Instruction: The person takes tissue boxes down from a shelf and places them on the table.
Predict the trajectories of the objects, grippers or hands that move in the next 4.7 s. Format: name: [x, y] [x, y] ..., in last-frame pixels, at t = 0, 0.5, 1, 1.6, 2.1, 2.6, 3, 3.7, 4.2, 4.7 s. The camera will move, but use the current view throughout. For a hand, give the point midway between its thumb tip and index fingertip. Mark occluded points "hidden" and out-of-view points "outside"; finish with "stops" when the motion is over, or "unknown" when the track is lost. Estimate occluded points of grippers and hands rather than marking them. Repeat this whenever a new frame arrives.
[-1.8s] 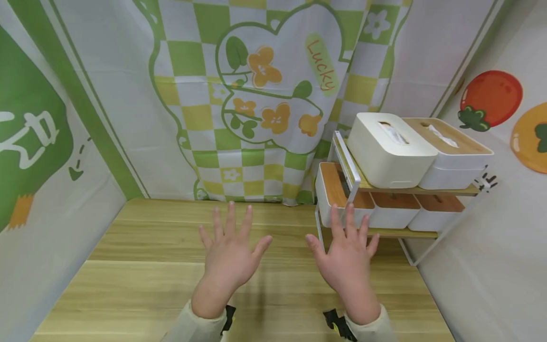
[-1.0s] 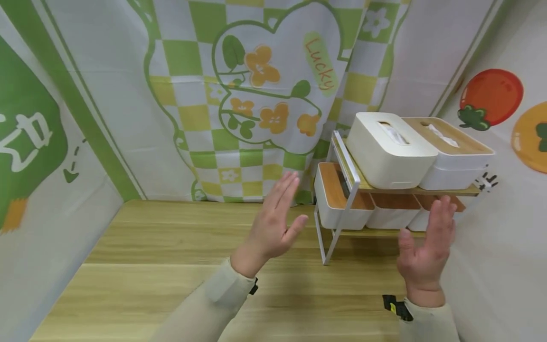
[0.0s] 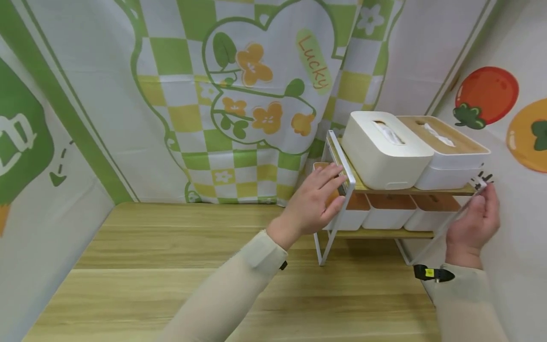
two-tier wooden shelf with white frame: [394, 195] [395, 194] [394, 194] [395, 193] [394, 194] [391, 194] [385, 193] [366, 193] [349, 193] [335, 193]
white tissue box with bamboo lid: [444, 151] [444, 151] [444, 151] [444, 151] [442, 151] [439, 151] [433, 151] [412, 150] [394, 150] [375, 149]
left hand: [336, 187] [345, 179] [346, 180] [346, 180] [347, 181] [344, 179] [336, 177] [315, 176] [293, 178] [273, 180]
right hand: [471, 185] [467, 174] [466, 173] [464, 174] [461, 174] [459, 175] [455, 175] [438, 174] [418, 176] [399, 175]

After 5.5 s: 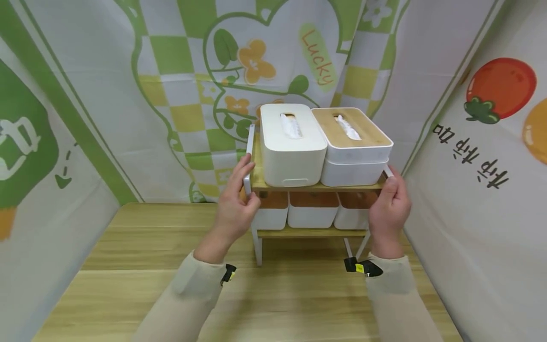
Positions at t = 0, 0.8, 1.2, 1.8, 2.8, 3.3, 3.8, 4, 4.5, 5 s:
two-tier wooden shelf with white frame: [314, 192] [297, 191] [288, 189] [274, 187] [279, 181] stops
white tissue box with bamboo lid: [351, 145] [331, 144] [323, 143] [308, 141] [311, 136] stops
left hand: [247, 180] [228, 178] [220, 178] [206, 176] [213, 170] [210, 162] [208, 151] stops
right hand: [379, 169] [360, 168] [352, 169] [339, 164] [341, 158] [339, 158] [338, 158] [337, 158] [339, 159] [340, 153]

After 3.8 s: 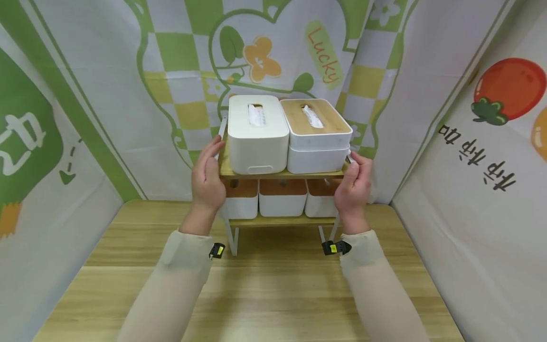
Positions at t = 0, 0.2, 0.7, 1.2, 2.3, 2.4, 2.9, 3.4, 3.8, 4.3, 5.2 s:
right hand: [343, 158] [342, 158] [344, 158] [345, 153] [311, 145] [310, 142] [291, 140] [295, 145] [301, 142] [303, 149] [307, 167]

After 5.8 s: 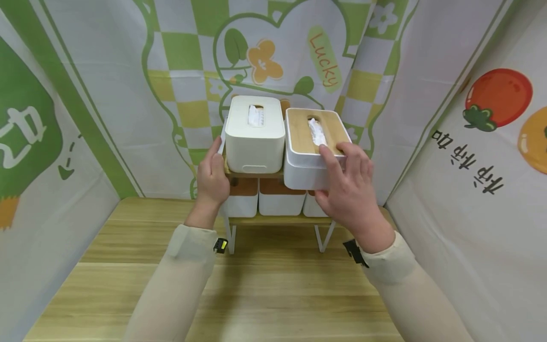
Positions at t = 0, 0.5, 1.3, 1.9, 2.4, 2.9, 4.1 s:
white tissue box with bamboo lid: [318, 147] [319, 152] [321, 156] [321, 156] [323, 158] [324, 160] [325, 166]
right hand: [312, 168] [317, 171] [327, 174] [342, 155] [340, 157] [337, 158] [339, 166]

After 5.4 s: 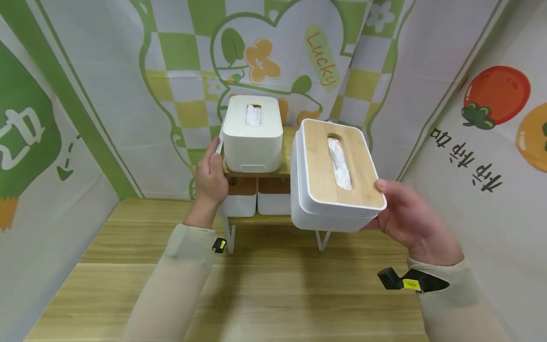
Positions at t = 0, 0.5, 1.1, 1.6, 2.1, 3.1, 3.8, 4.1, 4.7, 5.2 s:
white tissue box with bamboo lid: [336, 176] [336, 200] [332, 212] [327, 222] [325, 227] [319, 242] [316, 258] [318, 265] [312, 278] [313, 280]
right hand: [353, 181] [356, 211] [351, 221] [343, 226] [341, 230] [333, 248] [330, 264] [329, 269] [322, 281] [323, 281]

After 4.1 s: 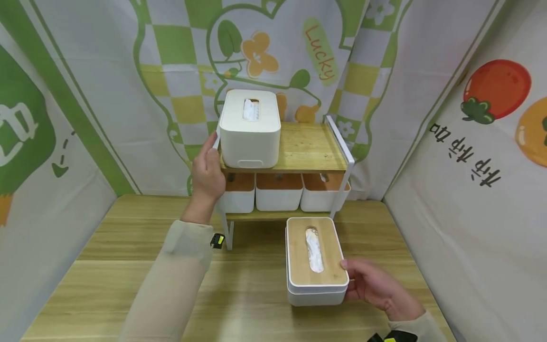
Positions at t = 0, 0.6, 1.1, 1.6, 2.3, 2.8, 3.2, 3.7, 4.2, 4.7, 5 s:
white tissue box with bamboo lid: [316, 261] [310, 274] [312, 276] [315, 277] [314, 277] [317, 278] [326, 277] [337, 273] [355, 272] [370, 269] [378, 267]
right hand: [327, 265] [321, 277] [322, 277] [324, 265] [283, 288] [287, 289] [296, 287] [308, 281] [325, 278] [342, 275] [350, 273]

